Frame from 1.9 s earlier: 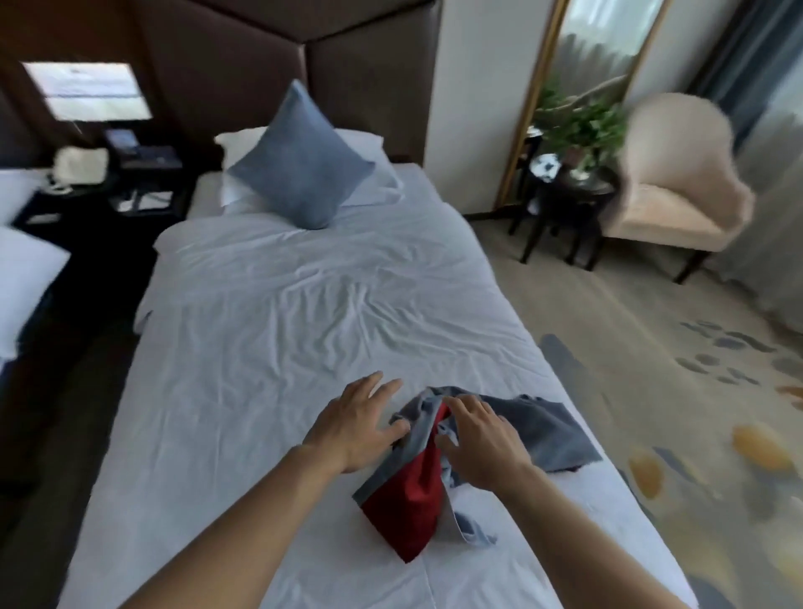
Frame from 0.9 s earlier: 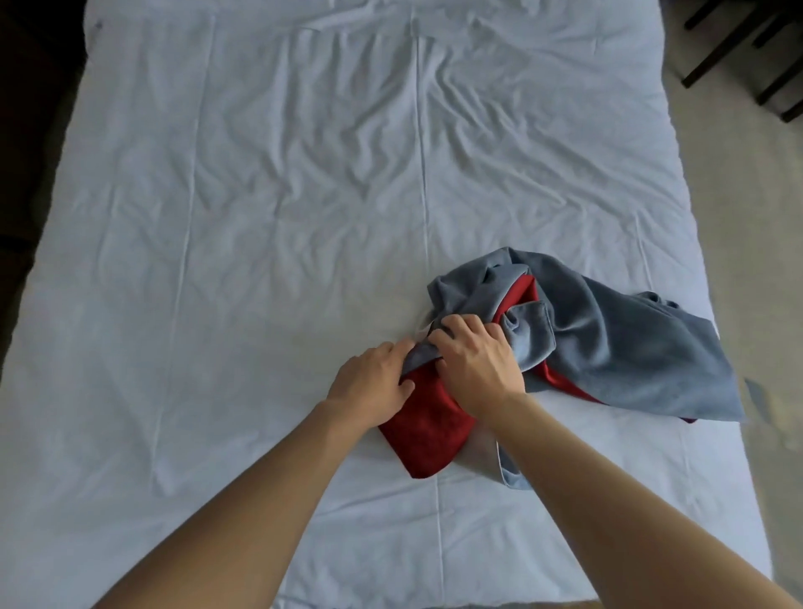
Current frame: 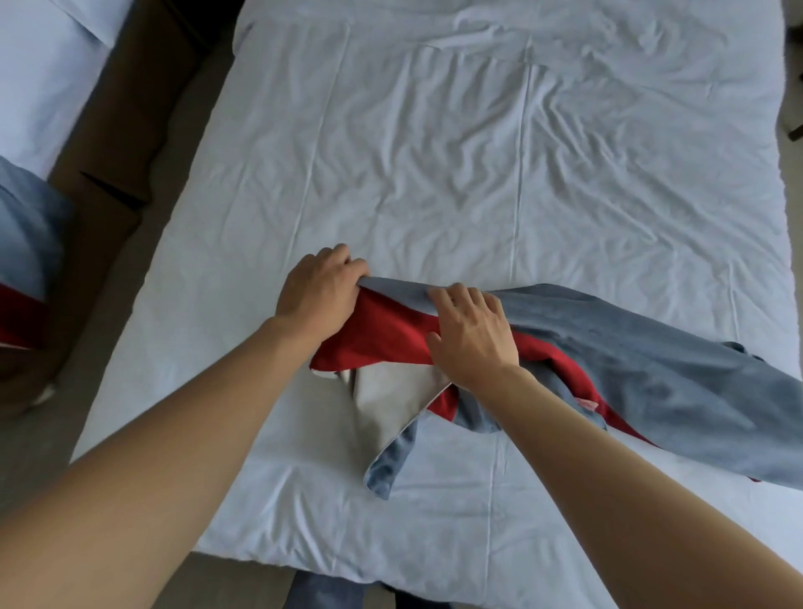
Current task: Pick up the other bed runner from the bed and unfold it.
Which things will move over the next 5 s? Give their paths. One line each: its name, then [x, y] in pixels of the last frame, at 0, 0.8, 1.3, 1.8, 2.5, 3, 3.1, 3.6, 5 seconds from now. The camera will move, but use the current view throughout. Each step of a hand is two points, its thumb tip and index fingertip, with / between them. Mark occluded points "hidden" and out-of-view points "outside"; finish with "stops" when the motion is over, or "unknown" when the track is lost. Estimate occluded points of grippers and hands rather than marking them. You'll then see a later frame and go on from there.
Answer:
blue-grey bed runner with red stripe: [565, 364] [477, 331] [484, 315] [475, 301] [470, 275] [469, 278] [471, 279] [466, 277] [440, 312]
left hand: [352, 279]/[357, 278] [319, 307]/[321, 305] [317, 282]/[304, 288] [326, 296]/[327, 292] [270, 221]/[268, 208] [299, 250]/[291, 251] [293, 231]/[292, 232] [268, 247]/[266, 257] [221, 294]/[208, 315]
right hand: [436, 329]/[433, 296] [347, 276]/[344, 280] [319, 272]/[322, 261] [325, 206]/[327, 209] [322, 231]/[327, 207] [328, 223]/[325, 227] [333, 211]/[328, 216] [357, 227]/[351, 195] [323, 313]/[327, 309]

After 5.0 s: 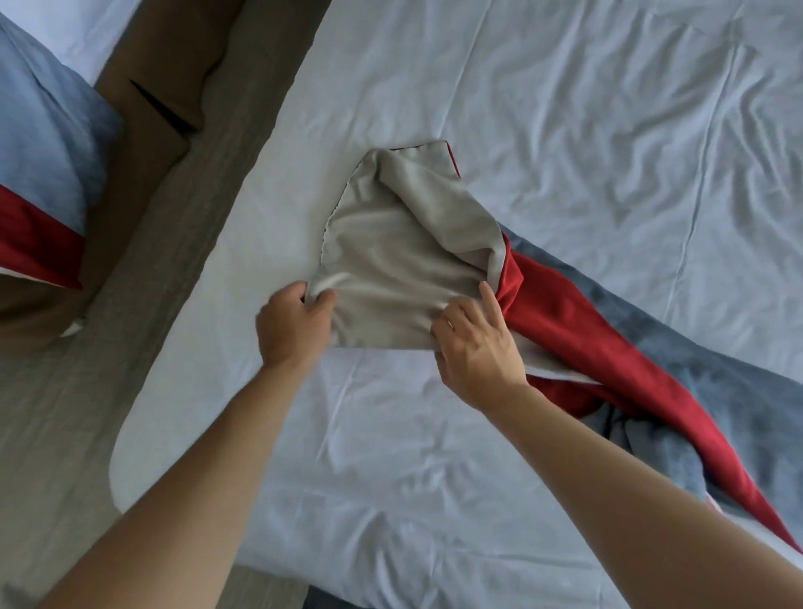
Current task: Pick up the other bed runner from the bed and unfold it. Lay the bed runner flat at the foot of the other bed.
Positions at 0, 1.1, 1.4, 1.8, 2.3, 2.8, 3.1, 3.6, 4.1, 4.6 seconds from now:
blue-grey bed runner with red stripe: [615, 377] [620, 367] [622, 365] [633, 375] [672, 386] [694, 377] [717, 385] [730, 375] [760, 375] [703, 374]
left hand: [321, 290]/[304, 315] [483, 185]/[485, 191] [515, 207]/[531, 192] [606, 273]/[614, 275] [710, 314]/[714, 313] [795, 368]/outside [796, 326]/[801, 326] outside [801, 398]/outside [749, 462]/[712, 427]
right hand: [442, 337]/[447, 331] [546, 275]/[543, 238] [606, 300]/[609, 266] [698, 353]/[697, 318] outside outside outside outside outside [787, 482]/[772, 470]

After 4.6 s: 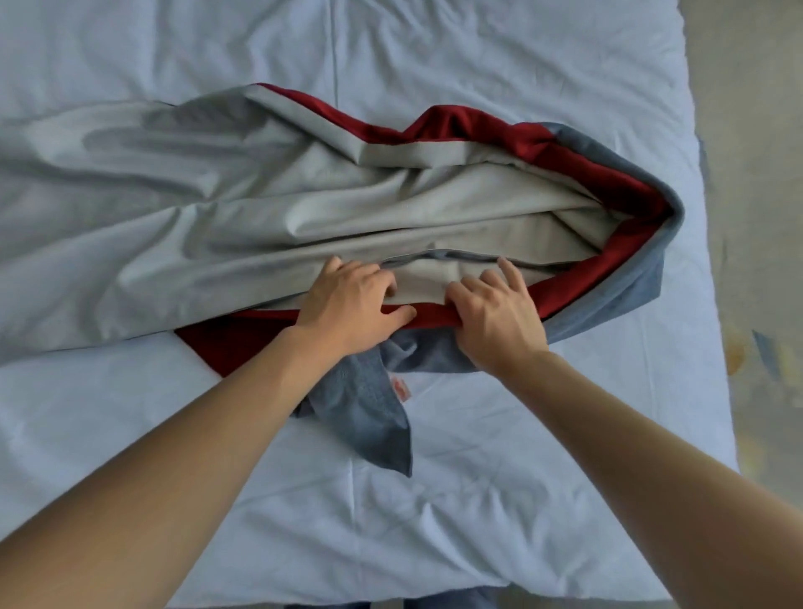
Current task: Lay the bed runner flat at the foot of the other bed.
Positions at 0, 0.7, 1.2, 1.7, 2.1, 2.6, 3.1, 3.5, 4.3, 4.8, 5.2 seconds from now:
blue-grey bed runner with red stripe: [358, 245] [461, 232] [615, 245] [641, 243] [614, 241] [703, 235] [690, 262] [624, 260] [645, 225] [605, 202] [616, 203]
left hand: [424, 311]/[400, 293] [656, 369]/[626, 368] outside [767, 262]/[767, 256] [718, 256]/[726, 246] outside outside/[801, 251] [731, 290]/[721, 281] [789, 234]/[782, 224] [713, 213]/[700, 217] [773, 207]/[754, 215]
right hand: [479, 315]/[467, 309] [692, 354]/[688, 341] outside outside outside/[790, 342] outside [767, 350]/[776, 348] [750, 377]/[745, 378] outside [739, 306]/[730, 313] outside

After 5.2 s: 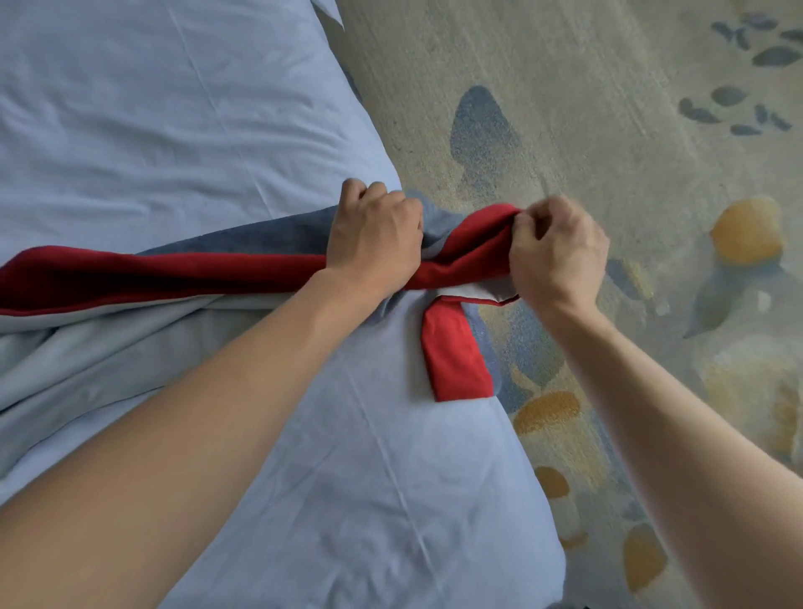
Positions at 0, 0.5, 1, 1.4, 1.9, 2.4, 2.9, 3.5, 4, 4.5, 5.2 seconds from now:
blue-grey bed runner with red stripe: [226, 289] [188, 301] [70, 376] outside outside outside outside outside outside outside outside
left hand: [409, 221]/[406, 230] [348, 322]/[342, 287] [325, 403]/[325, 388] [53, 378]/[60, 346] [55, 509]/[59, 514] outside outside outside outside outside outside
right hand: [520, 225]/[518, 233] [388, 350]/[390, 327] [295, 325]/[289, 312] [126, 400]/[134, 369] [139, 483]/[132, 481] outside outside outside outside outside outside

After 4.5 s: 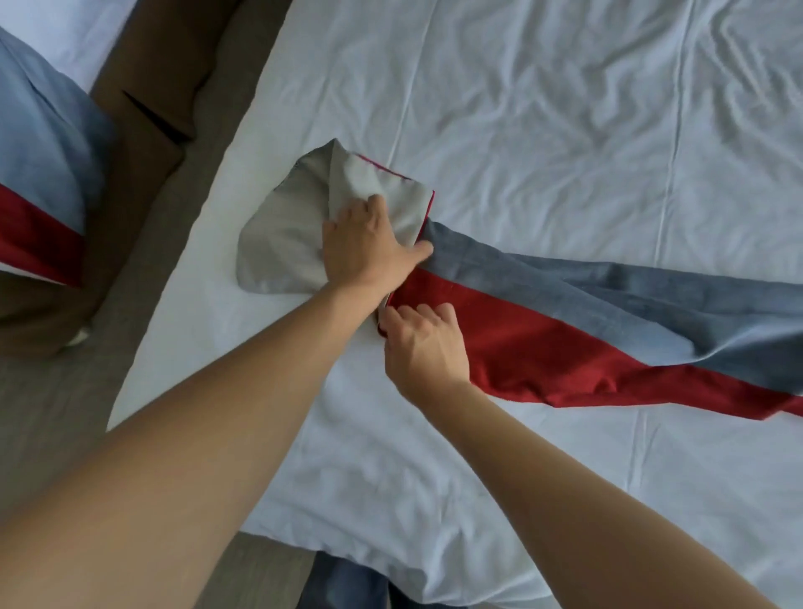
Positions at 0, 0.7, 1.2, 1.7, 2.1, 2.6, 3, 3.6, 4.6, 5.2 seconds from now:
blue-grey bed runner with red stripe: [552, 326] [497, 329] [470, 316] [433, 294] [439, 248] [470, 264] [497, 266] [510, 257] [479, 220] [402, 216]
left hand: [422, 243]/[383, 221] [286, 385]/[279, 401] [256, 301]/[255, 298] [241, 209]/[248, 234] [296, 106]/[298, 99] [308, 185]/[297, 183] [341, 166]/[351, 166] [398, 112]/[399, 111] [321, 83]/[315, 82] [290, 76]/[290, 96]
right hand: [403, 343]/[397, 338] [343, 299]/[343, 270] [314, 293]/[312, 286] [323, 202]/[325, 211] [348, 106]/[351, 114] [428, 203]/[420, 204] [446, 169]/[442, 175] [479, 142]/[480, 136] [396, 95]/[395, 98] [304, 73]/[304, 92]

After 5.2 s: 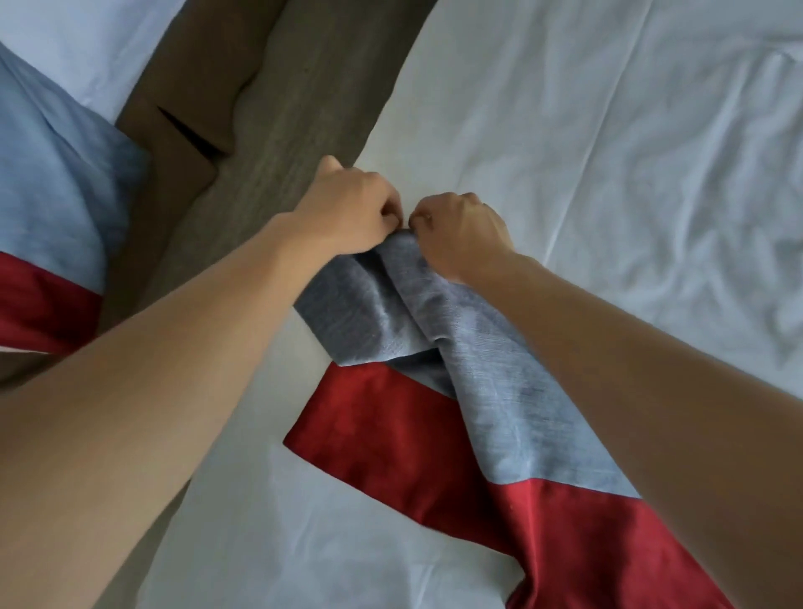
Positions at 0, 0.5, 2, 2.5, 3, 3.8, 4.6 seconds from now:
blue-grey bed runner with red stripe: [533, 439] [482, 419] [425, 360] [399, 363] [447, 412] [612, 487] [630, 489]
left hand: [403, 206]/[394, 222] [351, 190]/[338, 200] [267, 335]/[274, 343] [229, 338]/[223, 353] [312, 221]/[315, 208] [561, 335]/[556, 331] [578, 357]/[573, 360]
right hand: [426, 212]/[416, 225] [370, 190]/[371, 205] [278, 289]/[275, 282] [245, 284]/[254, 280] [350, 219]/[343, 198] [627, 376]/[614, 353] [635, 369]/[617, 380]

